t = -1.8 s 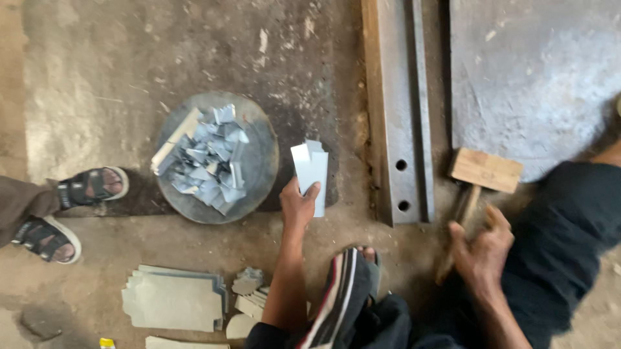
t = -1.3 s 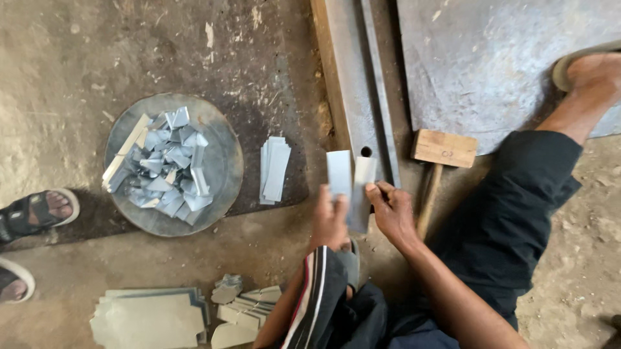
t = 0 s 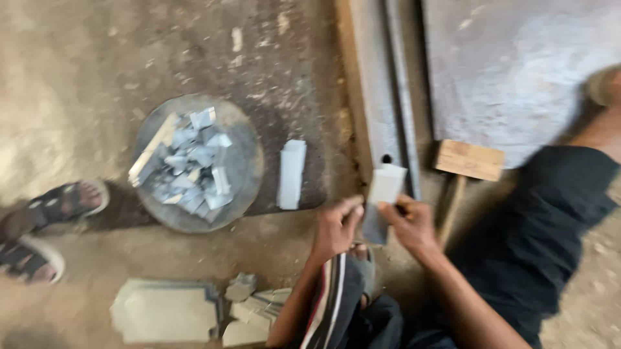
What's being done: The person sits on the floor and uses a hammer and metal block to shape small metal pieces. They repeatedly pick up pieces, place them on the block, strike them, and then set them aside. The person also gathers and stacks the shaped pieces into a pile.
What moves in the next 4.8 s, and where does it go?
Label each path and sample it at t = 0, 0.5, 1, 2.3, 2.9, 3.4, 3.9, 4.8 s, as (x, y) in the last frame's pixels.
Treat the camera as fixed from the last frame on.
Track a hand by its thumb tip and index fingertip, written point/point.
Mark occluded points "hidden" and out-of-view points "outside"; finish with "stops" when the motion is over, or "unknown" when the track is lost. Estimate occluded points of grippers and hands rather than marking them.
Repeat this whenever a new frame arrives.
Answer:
wooden mallet: (467, 169) (467, 169) (467, 169) (467, 169) (467, 169) (467, 169) (467, 169) (455, 175)
bunch of thin metal strips: (382, 202) (380, 209) (381, 210) (391, 200) (388, 188) (391, 190) (383, 185) (375, 148)
left hand: (356, 205)/(352, 194) (284, 187)/(277, 186) (290, 189)/(287, 186) (420, 207)/(403, 201) (412, 192)/(399, 192) (413, 190)/(403, 191) (389, 174)/(390, 179) (372, 140)/(364, 148)
right hand: (382, 205)/(380, 205) (382, 210)/(378, 208) (380, 209)/(377, 207) (368, 208)/(379, 192) (407, 215)/(418, 187) (406, 221)/(418, 190) (404, 217)/(402, 215) (446, 233)/(445, 249)

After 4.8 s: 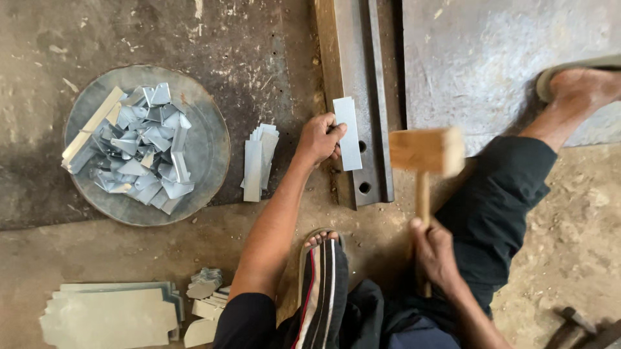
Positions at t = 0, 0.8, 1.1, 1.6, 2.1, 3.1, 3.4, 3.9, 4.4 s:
wooden mallet: (425, 163) (388, 165) (387, 160) (375, 173) (441, 124) (414, 117) (417, 114) (428, 142) (428, 142)
bunch of thin metal strips: (347, 134) (349, 129) (349, 128) (347, 128) (348, 132) (348, 130) (347, 131) (366, 169) (336, 154)
left hand: (345, 126)/(337, 134) (347, 124)/(338, 133) (348, 124)/(340, 131) (345, 142)/(338, 142) (345, 147)/(345, 147) (344, 148)/(341, 147) (343, 147)/(341, 146) (371, 184)/(382, 175) (331, 148)/(333, 158)
right hand: (414, 219)/(412, 234) (402, 232)/(401, 243) (401, 225)/(402, 236) (395, 232)/(407, 248) (418, 204)/(407, 212) (409, 199)/(408, 204) (418, 188)/(413, 207) (378, 197)/(377, 193) (354, 184)/(353, 182)

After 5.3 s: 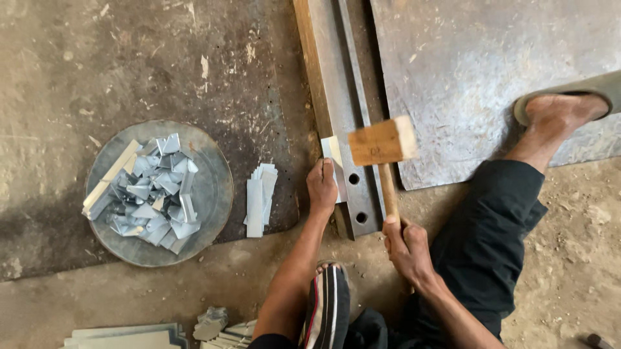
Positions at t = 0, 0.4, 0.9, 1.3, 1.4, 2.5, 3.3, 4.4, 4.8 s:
wooden mallet: (383, 151) (375, 141) (478, 213) (377, 203) (429, 185) (398, 182) (430, 188) (403, 175) (459, 171)
bunch of thin metal strips: (336, 170) (335, 169) (336, 170) (333, 165) (336, 170) (334, 165) (373, 201) (338, 181) (339, 182)
left hand: (328, 160)/(331, 169) (329, 163)/(332, 168) (328, 162)/(331, 171) (328, 162)/(328, 173) (327, 162)/(329, 171) (328, 158)/(329, 166) (324, 184)/(335, 186) (326, 156)/(330, 169) (328, 157)/(330, 172)
right hand: (392, 220)/(390, 239) (388, 208)/(391, 226) (407, 251)/(401, 267) (396, 260)/(396, 275) (404, 255)/(401, 263) (414, 229)/(413, 248) (387, 219)/(380, 220) (400, 231)/(398, 250) (402, 224)/(391, 234)

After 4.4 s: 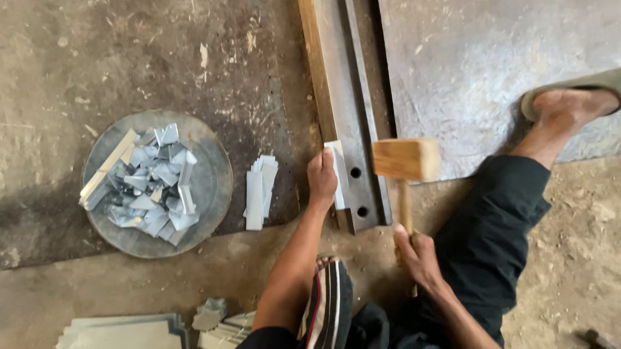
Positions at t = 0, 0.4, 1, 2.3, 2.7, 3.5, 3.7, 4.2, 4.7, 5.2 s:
wooden mallet: (405, 169) (463, 165) (483, 215) (558, 185) (554, 174) (425, 182) (425, 182) (425, 182) (427, 177) (439, 219)
bunch of thin metal strips: (339, 174) (340, 175) (338, 174) (338, 173) (339, 173) (383, 222) (371, 241) (325, 216) (328, 177) (332, 177)
left hand: (327, 149)/(331, 162) (329, 149)/(331, 165) (327, 150)/(329, 165) (328, 148)/(330, 159) (329, 147)/(331, 160) (375, 219)/(366, 217) (368, 244)/(354, 237) (313, 220)/(319, 212) (325, 177)/(328, 173) (328, 178)/(332, 169)
right hand: (401, 225)/(398, 244) (404, 218)/(392, 228) (409, 255)/(401, 263) (475, 219)/(448, 224) (471, 201)/(445, 210) (401, 213)/(390, 228) (381, 227)/(379, 241) (379, 234)/(386, 234) (409, 223)/(404, 235) (391, 247)/(385, 256)

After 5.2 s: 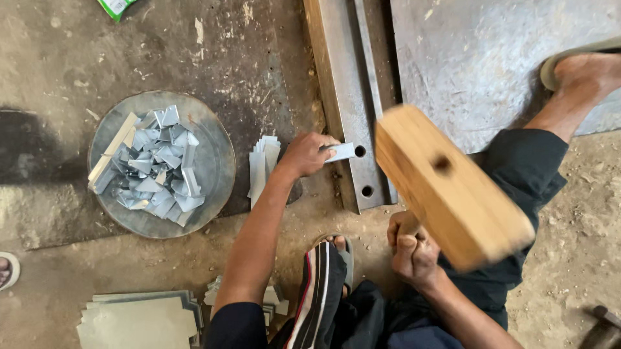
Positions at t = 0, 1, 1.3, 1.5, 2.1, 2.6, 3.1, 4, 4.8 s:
wooden mallet: (446, 192) (458, 165) (410, 150) (430, 144) (381, 155) (377, 148) (372, 136) (430, 143) (421, 150)
bunch of thin metal strips: (336, 152) (337, 153) (336, 154) (335, 153) (316, 157) (343, 152) (344, 149) (350, 149) (351, 192)
left hand: (331, 153)/(337, 144) (333, 153)/(337, 144) (332, 154)/(336, 145) (332, 154)/(336, 143) (302, 158)/(300, 160) (334, 147)/(341, 144) (333, 148)/(340, 145) (335, 150)/(339, 150) (363, 200)/(367, 183)
right hand: (396, 222)/(390, 231) (404, 217)/(400, 235) (403, 207)/(398, 228) (406, 202)/(402, 226) (394, 208)/(393, 236) (394, 206)/(392, 221) (391, 211)/(390, 220) (429, 202)/(416, 227) (373, 195)/(368, 198)

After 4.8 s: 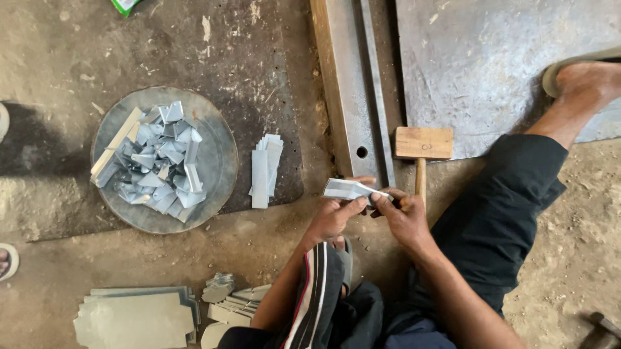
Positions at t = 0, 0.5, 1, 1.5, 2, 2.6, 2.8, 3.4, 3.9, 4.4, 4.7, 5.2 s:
wooden mallet: (423, 151) (423, 152) (401, 187) (396, 162) (450, 164) (442, 157) stops
bunch of thin metal strips: (353, 192) (325, 159) (329, 157) (330, 154) (234, 180) (187, 164) (188, 168) (193, 182) stops
bunch of thin metal strips: (263, 174) (263, 174) (263, 174) (263, 174) (263, 174) (263, 174) (263, 174) (265, 164) (356, 180) (369, 188) stops
left hand: (365, 200)/(369, 183) (330, 155)/(329, 151) (332, 152)/(333, 151) (333, 154)/(333, 150) (235, 169)/(221, 159) (192, 169)/(175, 161) (203, 166)/(183, 158) (266, 176)/(251, 170) (357, 184)/(364, 181) (369, 197)/(368, 184) (371, 199)/(364, 187) (372, 203)/(365, 187)
right hand: (374, 196)/(369, 199) (415, 197)/(413, 217) (395, 232)/(394, 243) (395, 221)/(397, 244) (439, 201)/(433, 213) (434, 196)/(423, 210) (432, 196)/(422, 210) (413, 206)/(418, 216) (377, 188)/(373, 179) (380, 191)/(380, 189) (378, 196)/(377, 195) (386, 192)/(384, 187)

